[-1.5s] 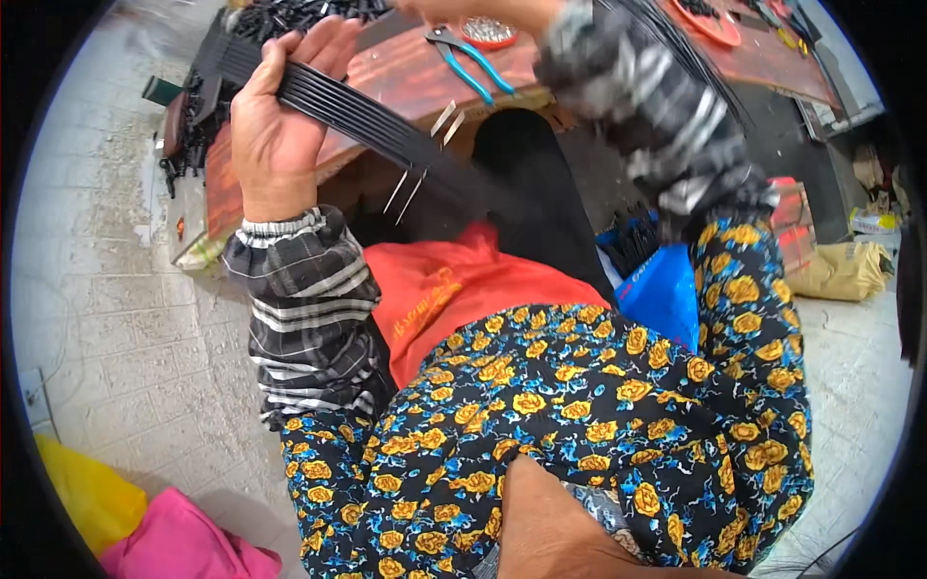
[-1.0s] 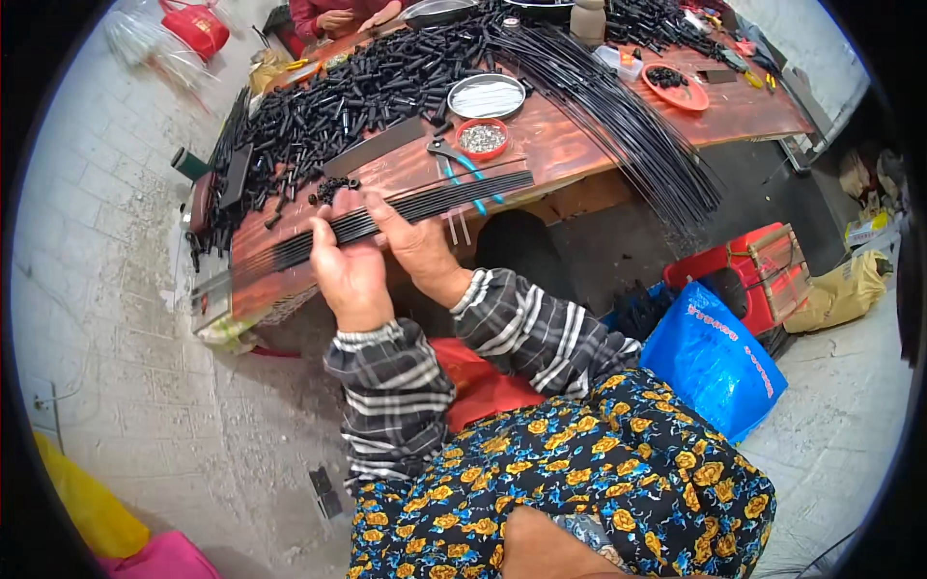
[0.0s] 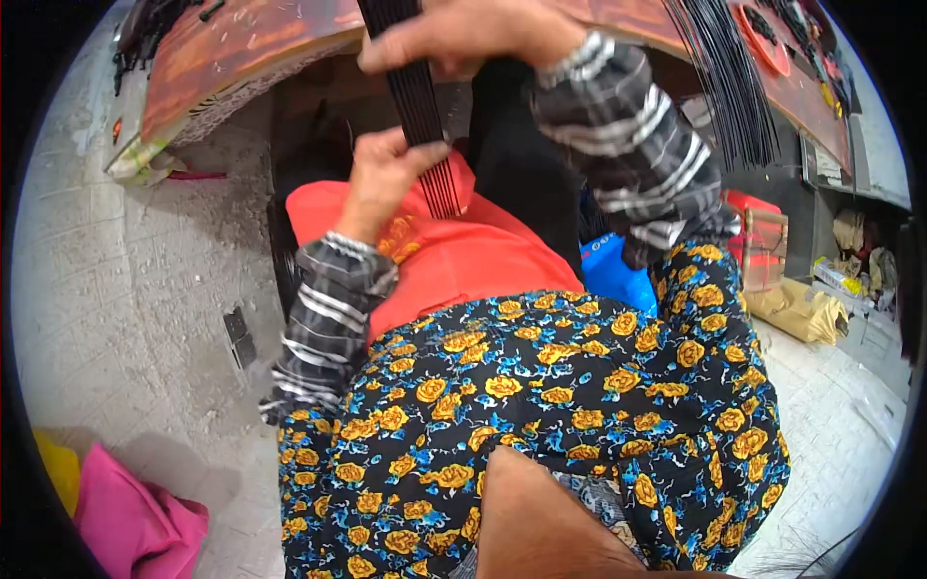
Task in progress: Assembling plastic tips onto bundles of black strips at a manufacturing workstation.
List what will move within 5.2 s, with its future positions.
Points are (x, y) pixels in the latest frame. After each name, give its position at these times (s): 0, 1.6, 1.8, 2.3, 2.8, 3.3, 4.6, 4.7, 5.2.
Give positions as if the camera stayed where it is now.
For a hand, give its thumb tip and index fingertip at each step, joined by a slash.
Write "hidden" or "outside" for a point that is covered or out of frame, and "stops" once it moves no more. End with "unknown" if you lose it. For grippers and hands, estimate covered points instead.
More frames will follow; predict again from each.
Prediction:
bundle of black strips with binding wires: (416, 101) (417, 193) (420, 187) (415, 174) (415, 177) (418, 176) (419, 163) (411, 155) (425, 176)
left hand: (443, 150)/(443, 144) (348, 68)/(355, 56) (343, 67)/(349, 58) (330, 63)/(334, 55) (318, 50)/(334, 47) (313, 52)/(331, 49) (161, 42)/(158, 40) (165, 43)/(160, 41) (183, 19)/(186, 13)
right hand: (374, 63)/(385, 47) (367, 123)/(376, 149) (371, 123)/(375, 147) (362, 105)/(360, 133) (367, 99)/(359, 127) (372, 98)/(365, 126) (406, 87)/(402, 116) (406, 83)/(400, 111) (405, 96)/(400, 122)

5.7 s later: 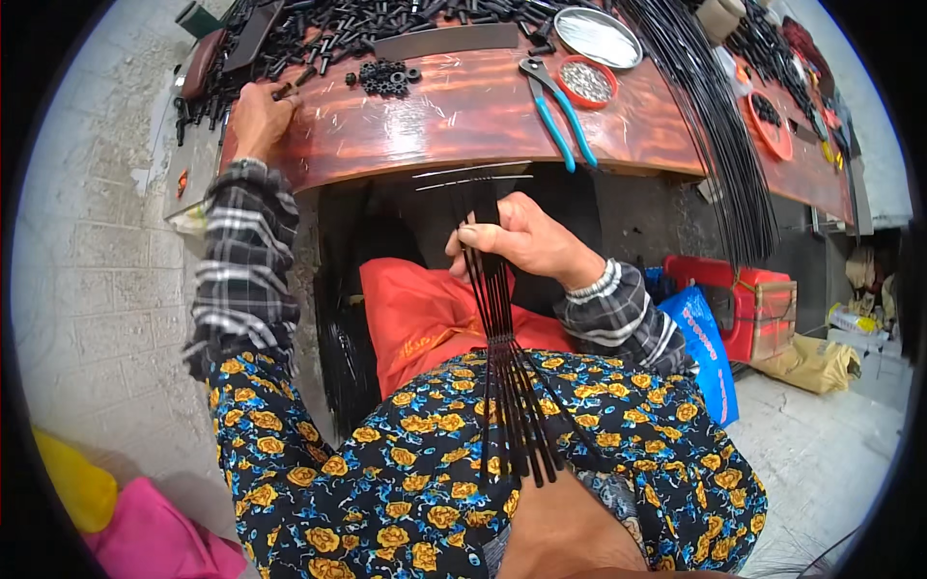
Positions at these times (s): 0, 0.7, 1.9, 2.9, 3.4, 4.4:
slim black plastic tip: (284, 91) (447, 167) (458, 160) (454, 161) (455, 159) (449, 167)
thick black plastic sleeve tip: (288, 115) (389, 172) (391, 169) (386, 181) (384, 185) (380, 198)
left hand: (298, 96)/(287, 86) (419, 161)/(424, 141) (428, 168)/(433, 137) (435, 165)/(435, 152) (430, 164)/(425, 149) (419, 174)/(418, 153)
right hand: (463, 234)/(457, 255) (464, 235)/(458, 254) (470, 228)/(464, 250) (466, 204)/(480, 218) (458, 203)/(461, 219) (459, 200)/(486, 226)

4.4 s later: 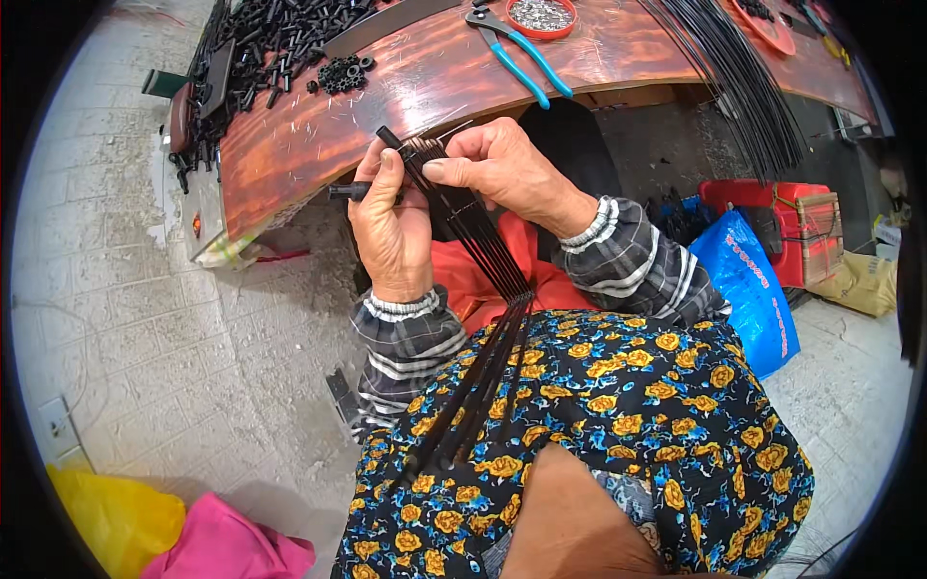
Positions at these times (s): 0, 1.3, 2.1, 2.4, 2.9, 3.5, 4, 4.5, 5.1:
slim black plastic tip: (394, 143) (395, 153) (407, 144) (417, 138) (419, 136) (424, 145) (433, 145) hidden hidden
thick black plastic sleeve tip: (355, 191) (356, 200) (364, 191) (378, 188) (344, 148) (388, 101) (397, 101) (410, 107) (410, 109)
left hand: (383, 157)/(381, 137) (376, 171)/(374, 141) (390, 159)/(386, 129) (419, 168)/(396, 121) (334, 144)/(349, 124) (374, 98)/(391, 81) (380, 103)/(396, 69) (398, 111)/(413, 72) (422, 138)/(397, 61)
right hand: (426, 171)/(465, 188) (426, 177)/(457, 194) (428, 181)/(407, 139) (436, 173)/(411, 146) (438, 166)/(420, 156) (440, 162)/(426, 160) (444, 153)/(438, 161) (447, 160)/(442, 165) (445, 151)/(437, 152)

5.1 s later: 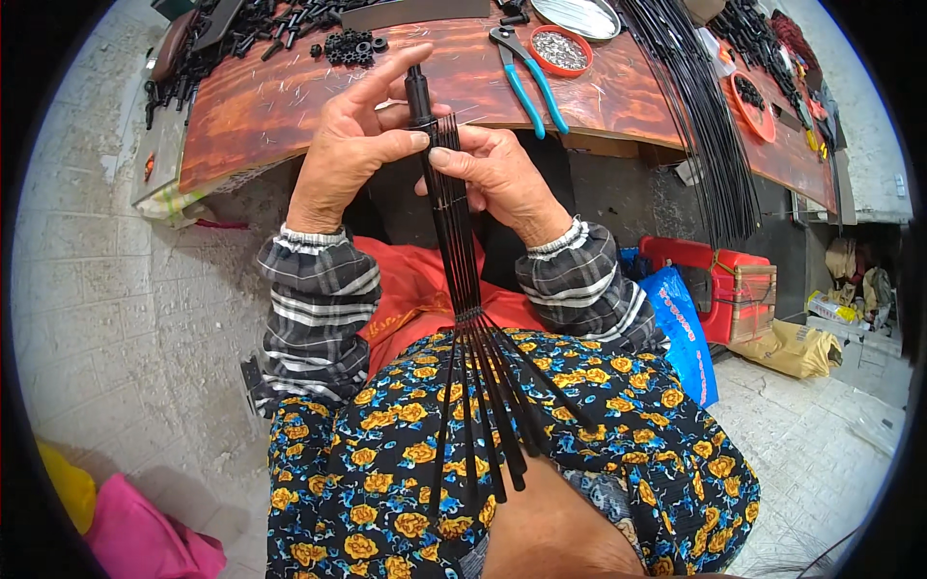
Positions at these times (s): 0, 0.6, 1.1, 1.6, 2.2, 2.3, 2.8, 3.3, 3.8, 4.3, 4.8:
bundle of black strips with binding wires: (462, 272) (460, 268) (461, 267) (463, 262) (465, 263) (471, 254) (435, 194) (411, 199) (418, 190) stops
thick black plastic sleeve tip: (419, 100) (415, 105) (418, 105) (407, 110) (401, 99) (415, 93) (415, 75) (380, 81) (385, 86) (396, 85) (395, 80)
left hand: (422, 132)/(423, 49) (419, 137)/(430, 60) (418, 138)/(428, 61) (409, 150)/(419, 67) (397, 155)/(374, 67) (387, 126)/(362, 53) (416, 122)/(394, 100) (400, 101)/(389, 89) (384, 110)/(378, 88) (394, 111)/(395, 92) (391, 103)/(396, 89)
right hand: (437, 151)/(424, 151) (434, 153)/(422, 156) (433, 157)/(418, 150) (426, 164)/(407, 155) (426, 167)/(400, 158) (437, 158)/(415, 152) (422, 132)/(401, 100) (396, 153)/(392, 113) (414, 146)/(446, 170) (417, 143)/(441, 171) (410, 143)/(431, 167)

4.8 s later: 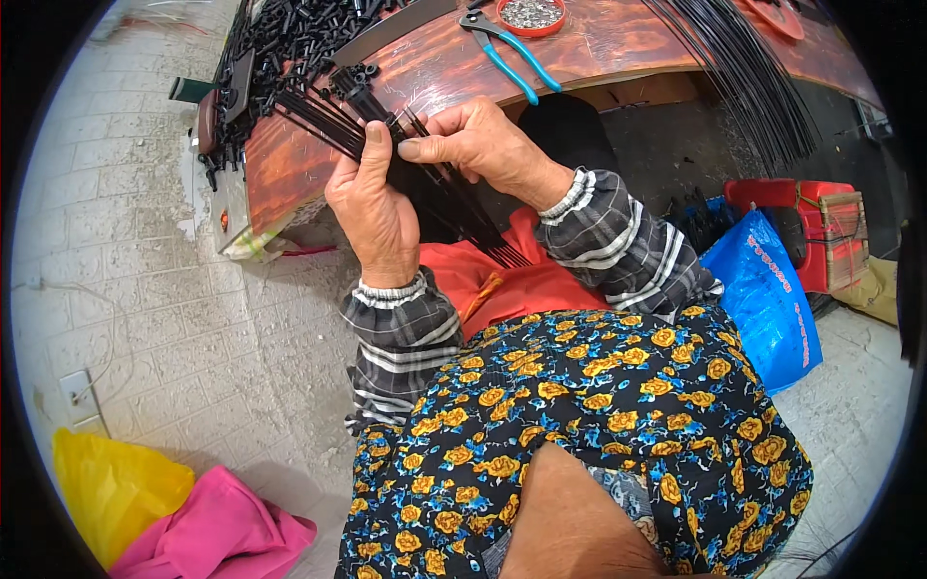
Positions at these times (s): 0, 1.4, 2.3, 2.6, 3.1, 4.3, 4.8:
bundle of black strips with binding wires: (430, 190) (413, 205) (404, 190) (401, 191) (400, 190) (384, 208) (380, 205)
thick black plastic sleeve tip: (369, 106) (333, 129) (336, 130) (336, 129) (337, 136) (333, 165) (328, 159)
left hand: (372, 126)/(377, 111) (344, 143)/(349, 129) (332, 152)/(353, 131) (330, 153)/(350, 134) (330, 158)/(355, 137) (319, 189)/(358, 132) (319, 182)/(369, 132)
right hand: (402, 152)/(433, 165) (376, 167)/(394, 172) (384, 156)/(396, 161) (379, 159)/(402, 166) (379, 164)/(402, 164) (383, 197)/(376, 163) (383, 166)/(398, 184)

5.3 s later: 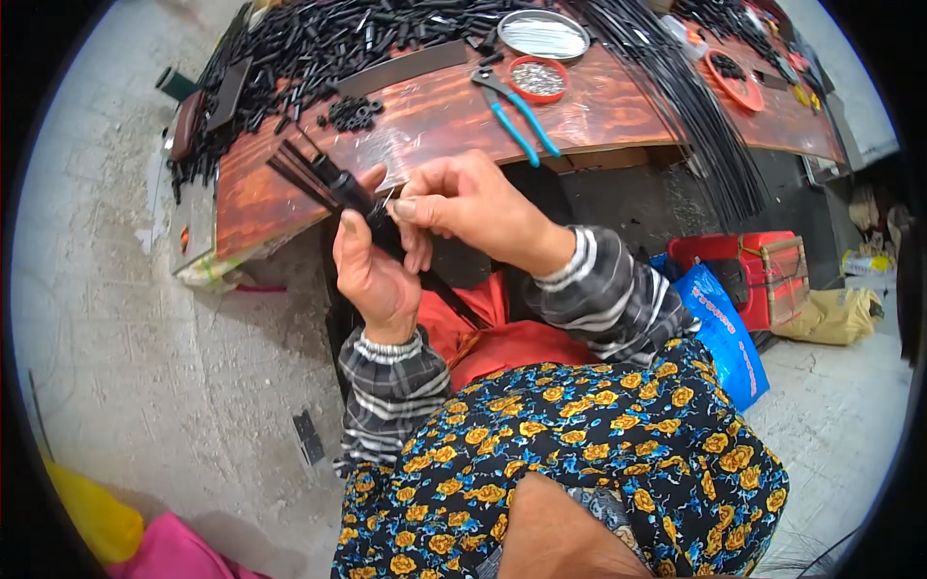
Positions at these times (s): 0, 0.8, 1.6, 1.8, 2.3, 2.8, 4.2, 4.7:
bundle of black strips with binding wires: (395, 243) (373, 243) (387, 226) (394, 223) (404, 217) (404, 225) (412, 227) (420, 228)
pliers with teal handles: (511, 110) (474, 131) (445, 191) (457, 186) (497, 202) (491, 202) (503, 209) (504, 194)
thick black plastic sleeve tip: (352, 193) (330, 198) (343, 175) (360, 173) (384, 178) (383, 186) (383, 187) (393, 185)
left hand: (336, 211)/(382, 169) (305, 219)/(371, 175) (322, 185)/(400, 162) (331, 182)/(416, 164) (446, 201)/(444, 181) (447, 213)/(439, 179) (346, 195)/(458, 200) (350, 188)/(466, 190)
right hand: (400, 216)/(412, 229) (494, 156)/(495, 116) (480, 202)/(435, 154) (485, 187)/(449, 142) (545, 254)/(522, 238) (525, 237)/(509, 194) (509, 253)/(556, 240) (527, 207)/(545, 182)

